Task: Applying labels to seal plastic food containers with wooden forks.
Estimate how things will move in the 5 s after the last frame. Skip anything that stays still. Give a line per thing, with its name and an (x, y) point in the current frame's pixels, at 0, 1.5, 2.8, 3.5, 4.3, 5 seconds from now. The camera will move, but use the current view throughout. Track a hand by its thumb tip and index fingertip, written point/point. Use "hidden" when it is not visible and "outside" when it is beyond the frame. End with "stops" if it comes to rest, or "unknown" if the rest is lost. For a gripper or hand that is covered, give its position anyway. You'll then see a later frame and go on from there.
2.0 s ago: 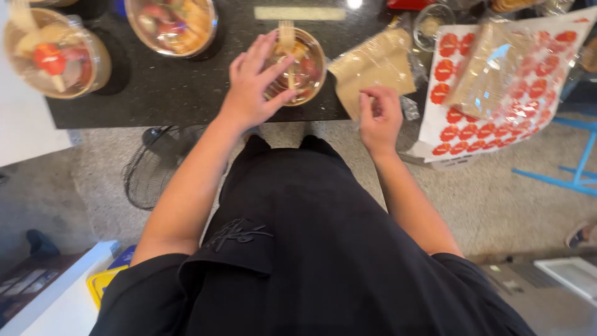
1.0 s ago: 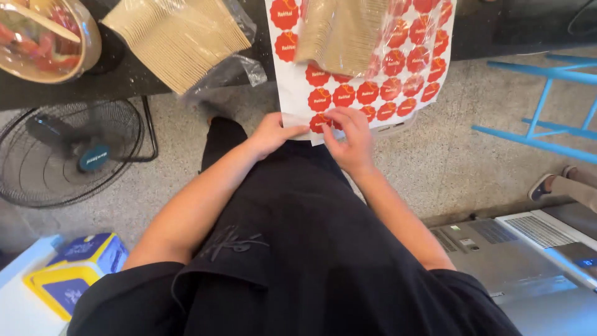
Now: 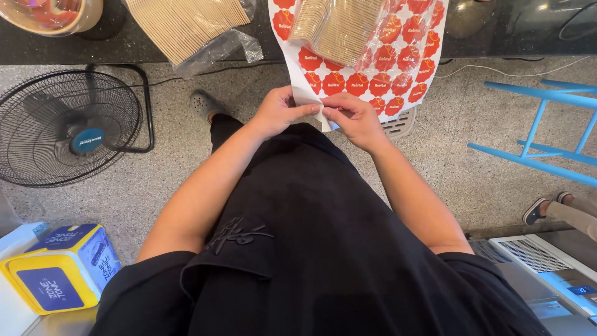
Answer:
white sheet of red stickers: (356, 51) (359, 51) (356, 52) (356, 53) (358, 54) (365, 25)
left hand: (315, 109)/(316, 98) (317, 116)/(320, 108) (317, 96)/(318, 93) (318, 100)/(318, 95) (318, 99)/(317, 94) (282, 100)/(264, 92)
right hand: (327, 113)/(321, 103) (331, 113)/(332, 113) (332, 109)/(324, 100) (332, 99)/(323, 96) (329, 95)/(325, 98) (349, 105)/(350, 98)

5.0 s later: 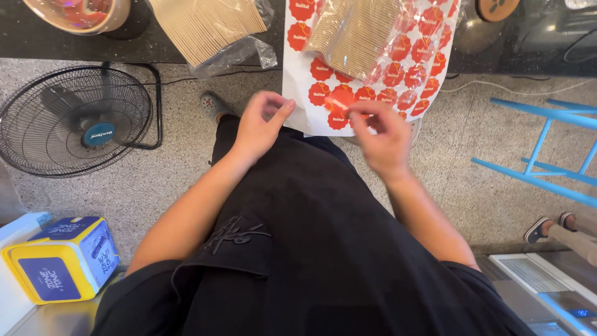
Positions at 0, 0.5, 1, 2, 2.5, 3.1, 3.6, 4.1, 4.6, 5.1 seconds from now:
round red sticker: (340, 100) (226, 120) (91, 73) outside outside outside outside outside stops
left hand: (291, 106)/(274, 97) (206, 114)/(206, 111) outside/(32, 62) outside outside outside outside (83, 21)/outside (81, 20)/outside (84, 20)/outside
right hand: (355, 114)/(356, 107) (260, 120)/(261, 103) (87, 76)/(93, 73) outside outside outside outside outside stops

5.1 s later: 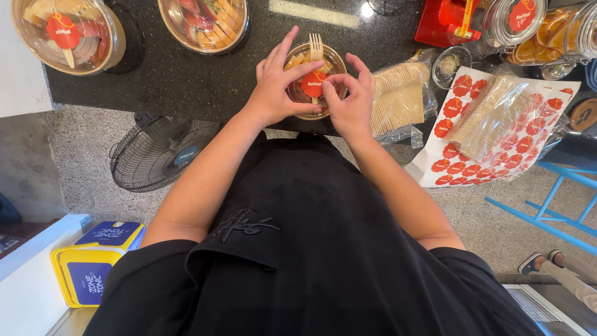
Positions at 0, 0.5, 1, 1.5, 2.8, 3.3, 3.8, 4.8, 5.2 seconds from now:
left hand: (319, 113)/(323, 66) (318, 113)/(322, 66) (317, 112)/(323, 67) (318, 113)/(322, 66) (314, 108)/(322, 66) (303, 112)/(304, 79) (302, 113)/(308, 87) (303, 113)/(310, 88) (303, 125)/(280, 77)
right hand: (325, 86)/(329, 85) (319, 85)/(328, 86) (317, 86)/(330, 86) (318, 85)/(339, 68) (296, 116)/(309, 78) (299, 135)/(309, 94) (308, 117)/(324, 78) (312, 112)/(318, 76) (332, 107)/(342, 78)

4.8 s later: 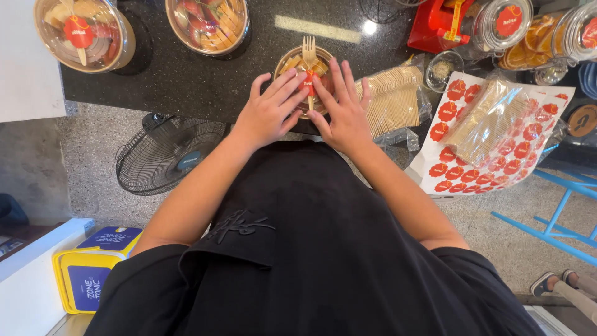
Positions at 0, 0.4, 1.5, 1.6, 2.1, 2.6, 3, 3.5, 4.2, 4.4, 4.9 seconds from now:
lidded paper bowl of fruit: (309, 82) (309, 89) (213, 113) (213, 113) (201, 92) (183, 45) (181, 33) (170, 1) stops
wooden fork: (310, 74) (311, 82) (213, 108) (212, 107) (196, 83) (176, 35) (170, 20) outside stops
round red sticker: (308, 84) (310, 90) (209, 115) (209, 115) (195, 91) (175, 43) (171, 29) outside stops
lidded paper bowl of fruit: (207, 19) (207, 19) (195, 9) (200, 16) (277, 43) (292, 52) (279, 59) (275, 70) (287, 77) (291, 74) (293, 76)
left hand: (300, 113)/(307, 89) (300, 124)/(278, 77) (189, 118)/(180, 113) (187, 116)/(179, 114) (175, 96)/(172, 102) (176, 62)/(130, 53) (212, 66)/(149, 28) (218, 49)/(149, 2) (277, 100)/(251, 51) (272, 68)/(266, 47) (275, 62)/(274, 43)
right hand: (309, 113)/(314, 78) (327, 107)/(337, 79) (228, 31)/(247, 17) (239, 33)/(253, 23) (314, 47)/(320, 41) (323, 43)/(322, 26) (300, 36)/(288, 20) (306, 53)/(306, 26) (322, 83)/(325, 72) (308, 107)/(315, 107) (302, 112)/(306, 116)

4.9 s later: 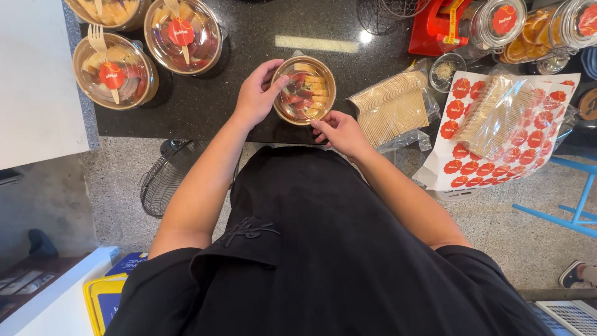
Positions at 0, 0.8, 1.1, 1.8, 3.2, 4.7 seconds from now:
wooden fork: hidden hidden hidden hidden (445, 143) (423, 163)
left hand: (285, 80)/(282, 62) (291, 92)/(275, 61) (295, 123)/(278, 99) (292, 108)/(258, 79) (442, 154)/(439, 146) (429, 190)/(415, 163)
right hand: (314, 123)/(317, 126) (331, 126)/(328, 124) (331, 82)/(334, 70) (358, 67)/(356, 55) (443, 175)/(452, 171) (457, 178)/(466, 170)

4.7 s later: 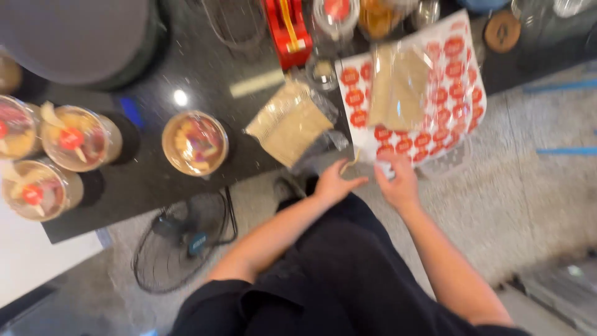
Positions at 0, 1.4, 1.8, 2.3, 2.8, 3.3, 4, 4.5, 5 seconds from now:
wooden fork: (354, 159) (371, 149) (369, 141) (369, 143) (368, 142) (369, 143) (372, 150) (378, 149) (379, 147)
white sheet of red stickers: (410, 93) (415, 105) (417, 103) (417, 101) (417, 102) (417, 104) (417, 105) (417, 107) (419, 110)
left hand: (366, 184)/(349, 162) (394, 154)/(385, 149) (392, 147)/(384, 142) (390, 152)/(383, 143) (389, 150)/(381, 142) (390, 150)/(383, 142) (394, 161)/(387, 157) (397, 158)/(393, 155) (402, 155)/(396, 151)
right hand: (379, 164)/(382, 154) (406, 149)/(397, 143) (410, 147)/(397, 144) (406, 147)/(396, 142) (403, 150)/(397, 144) (404, 142)/(397, 144) (406, 153)/(399, 150) (410, 157)/(401, 149) (414, 153)/(408, 152)

